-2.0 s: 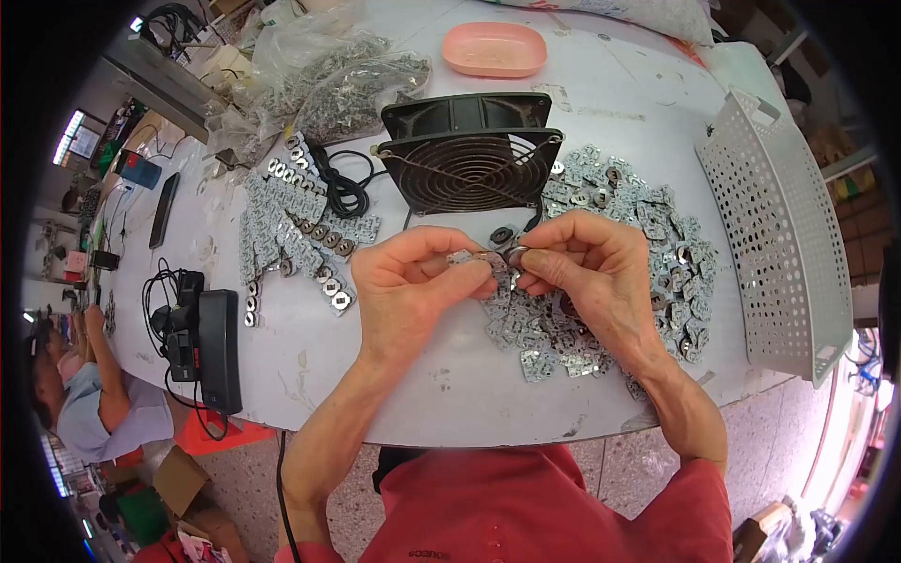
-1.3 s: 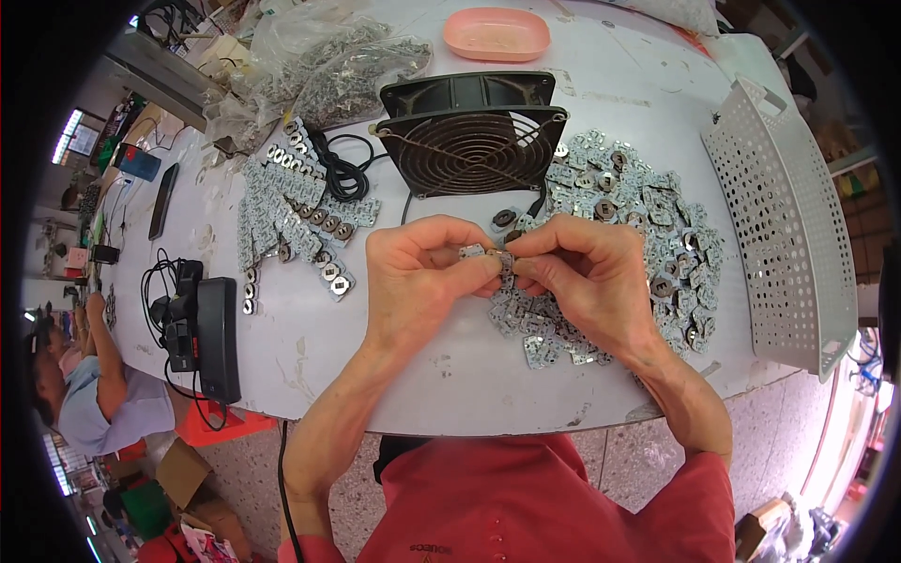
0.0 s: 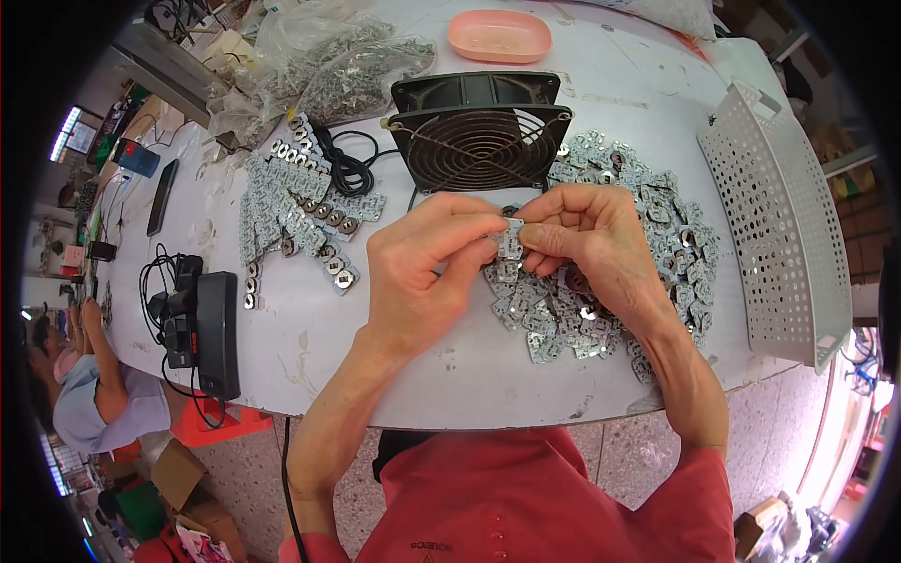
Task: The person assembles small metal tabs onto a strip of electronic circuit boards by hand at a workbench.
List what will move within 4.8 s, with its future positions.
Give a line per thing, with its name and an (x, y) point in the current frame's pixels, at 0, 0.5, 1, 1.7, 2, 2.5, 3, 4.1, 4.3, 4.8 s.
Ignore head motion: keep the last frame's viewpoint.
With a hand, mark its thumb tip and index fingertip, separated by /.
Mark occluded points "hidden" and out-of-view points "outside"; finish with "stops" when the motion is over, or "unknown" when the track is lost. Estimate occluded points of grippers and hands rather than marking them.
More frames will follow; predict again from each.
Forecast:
small circuit board: hidden hidden hidden (480, 215) hidden hidden hidden (538, 235) (545, 237) (520, 224)
left hand: (484, 247)/(501, 226) (477, 234)/(486, 223) (477, 229)/(491, 209) (475, 224)/(487, 201) (478, 229)/(490, 215) (502, 233)/(504, 225) (567, 240)/(564, 221) (532, 238)/(538, 210) (531, 236)/(547, 208) (498, 221)/(518, 197)
right hand: (528, 234)/(520, 228) (518, 229)/(511, 226) (520, 222)/(512, 216) (519, 225)/(512, 219) (520, 226)/(516, 221) (532, 225)/(528, 219) (617, 174)/(608, 171) (556, 232)/(552, 228) (565, 229)/(559, 225) (533, 216)/(531, 210)

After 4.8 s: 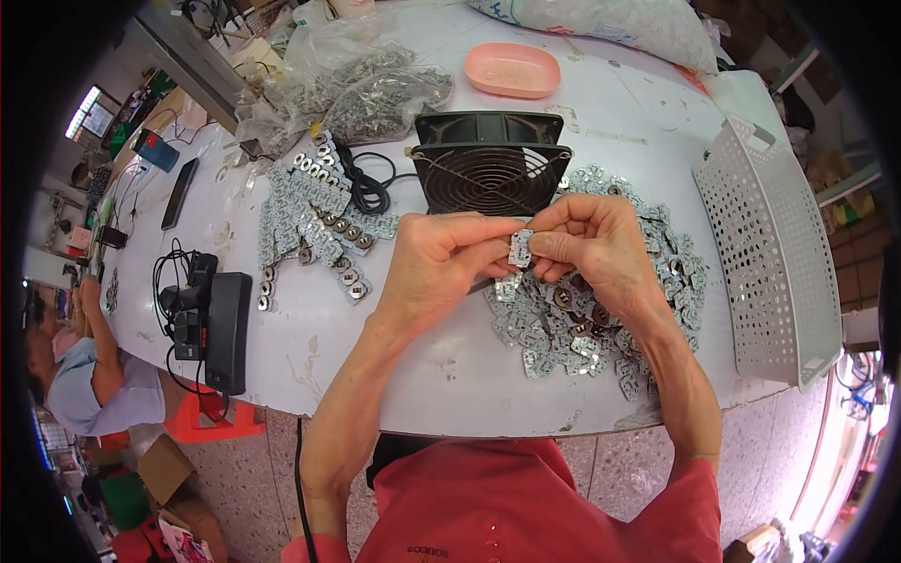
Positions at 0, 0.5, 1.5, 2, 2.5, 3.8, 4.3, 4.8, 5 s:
long strip of circuit boards: (320, 239) (320, 239) (320, 239) (320, 239) hidden (508, 290) (494, 302) (461, 249) (464, 253)
round silver coin cell: hidden hidden hidden (623, 215) (624, 208) (558, 260) (552, 269) (545, 259) (538, 270)
small circuit board: (521, 249) (509, 248) (531, 251) (554, 239) hidden hidden hidden hidden hidden
left hand: (502, 246)/(521, 225) (489, 241)/(508, 225) (535, 266)/(543, 223) (567, 268)/(569, 224) (360, 225)/(334, 203) (427, 301)/(438, 257) (514, 301)/(538, 270) (476, 252)/(476, 231) (479, 254)/(477, 237)
right hand: (533, 242)/(532, 237) (521, 239)/(519, 236) (551, 243)/(549, 238) (619, 217)/(616, 217) (632, 206)/(629, 206) (564, 262)/(564, 260) (562, 264)/(551, 264) (555, 257)/(548, 252) (546, 265)/(539, 255)

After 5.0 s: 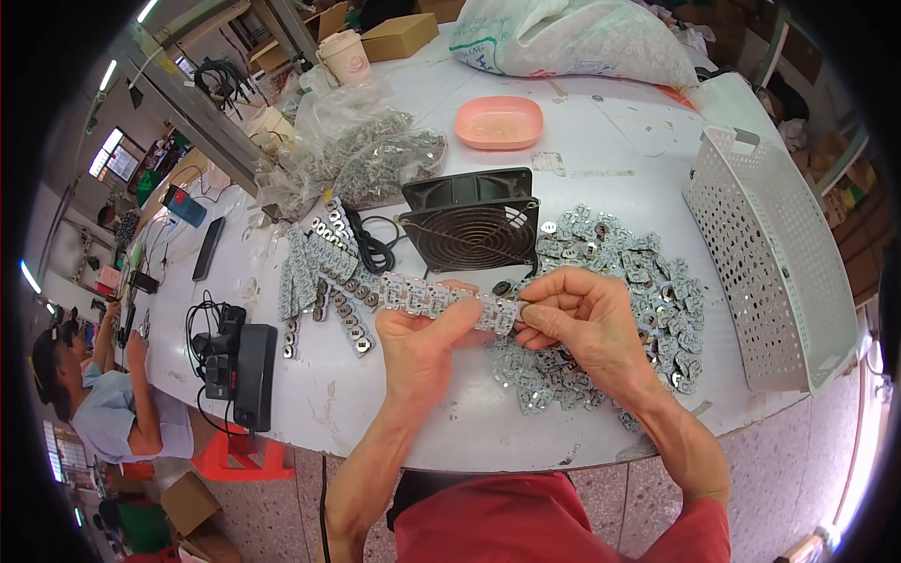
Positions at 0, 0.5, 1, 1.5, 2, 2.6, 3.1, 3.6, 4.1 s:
long strip of circuit boards: (449, 304) (450, 307) (456, 305) (458, 306) (463, 314) (461, 318) (462, 318) (439, 314) (437, 313)
left hand: (468, 304)/(467, 289) (474, 310)/(471, 295) (476, 309)/(475, 295) (479, 305)/(478, 293) (479, 310)/(481, 295) (478, 315)/(486, 299) (472, 316)/(484, 303) (466, 310)/(478, 296) (476, 309)/(480, 290)

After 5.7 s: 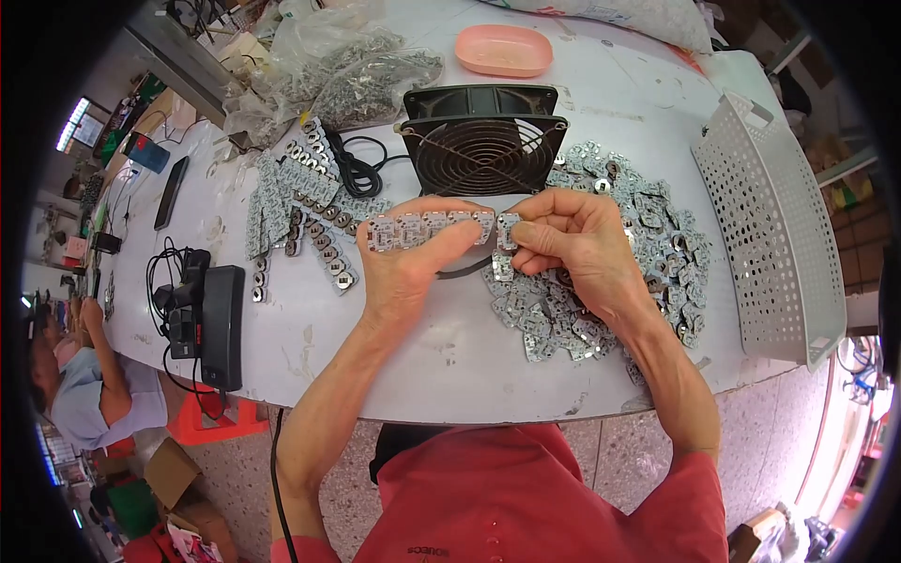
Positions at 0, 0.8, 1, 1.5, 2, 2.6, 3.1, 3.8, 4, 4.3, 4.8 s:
long strip of circuit boards: (429, 229) (436, 236) (435, 242) (456, 237) (516, 213) (487, 210) (484, 213) (485, 219) (487, 219) (493, 218) (475, 213)
small circuit board: (507, 232) (510, 237) (512, 243) (525, 237) hidden hidden hidden hidden hidden hidden hidden
left hand: (471, 229)/(473, 213) (480, 235)/(479, 221) (481, 244)/(483, 232) (498, 239)/(498, 232) (553, 238)/(553, 230) (511, 207)/(519, 196) (513, 215)/(517, 204) (517, 219)/(521, 213) (521, 218)/(523, 211) (507, 209)/(515, 196) (491, 204)/(502, 196)
right hand: (519, 231)/(513, 224) (522, 234)/(514, 228) (523, 236)/(514, 231) (537, 236)/(537, 232) (631, 179)/(623, 184) (559, 220)/(557, 225) (556, 230)/(554, 227) (553, 241)/(551, 232) (553, 233)/(550, 229) (560, 227)/(556, 220) (549, 225)/(540, 217)

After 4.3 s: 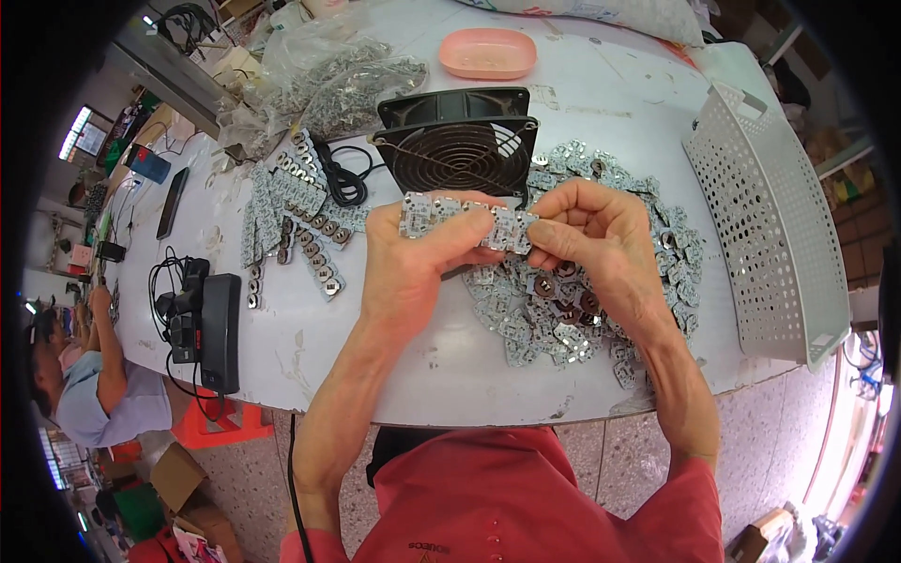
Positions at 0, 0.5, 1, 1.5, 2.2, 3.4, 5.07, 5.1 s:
long strip of circuit boards: (467, 222) (450, 219) (444, 223) (444, 229) (444, 223) (461, 239) (468, 224) (470, 224)
left hand: (480, 213)/(490, 199) (464, 209)/(478, 200) (480, 236)/(480, 213) (483, 236)/(486, 221) (480, 228)/(479, 211) (502, 238)/(497, 231) (499, 213)/(505, 206) (501, 212)/(507, 206)
right hand: (537, 229)/(533, 222) (523, 227)/(516, 220) (518, 228)/(516, 226) (515, 229)/(513, 228) (516, 226)/(511, 220) (533, 230)/(531, 223) (525, 240)/(519, 229) (528, 239)/(522, 228)

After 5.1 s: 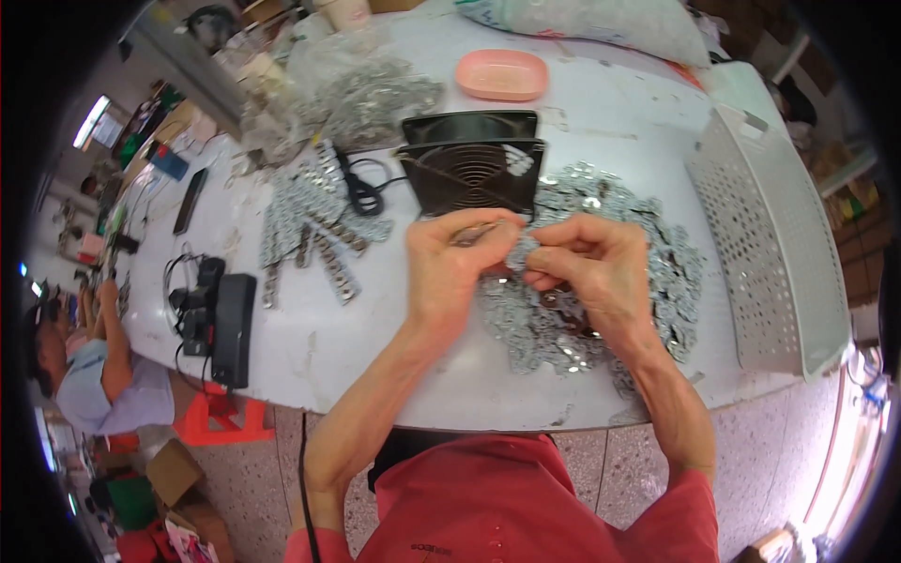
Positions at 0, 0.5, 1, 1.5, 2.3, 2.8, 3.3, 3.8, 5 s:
long strip of circuit boards: (486, 236) (496, 232) (488, 232) (485, 234) (480, 235) (481, 234) (487, 257) (507, 244) (510, 237)
left hand: (515, 227)/(520, 221) (513, 219)/(520, 213) (512, 223)/(522, 218) (513, 230)/(520, 215) (503, 226)/(507, 213) (508, 227)/(514, 215) (517, 244)/(518, 236) (543, 238)/(545, 228) (530, 232)/(534, 215)
right hand: (539, 253)/(534, 242) (545, 240)/(541, 230) (546, 240)/(538, 232) (539, 234)/(536, 230) (533, 232)/(527, 228) (539, 237)/(535, 230) (546, 244)/(541, 238) (568, 235)/(564, 230) (554, 241)/(553, 234)

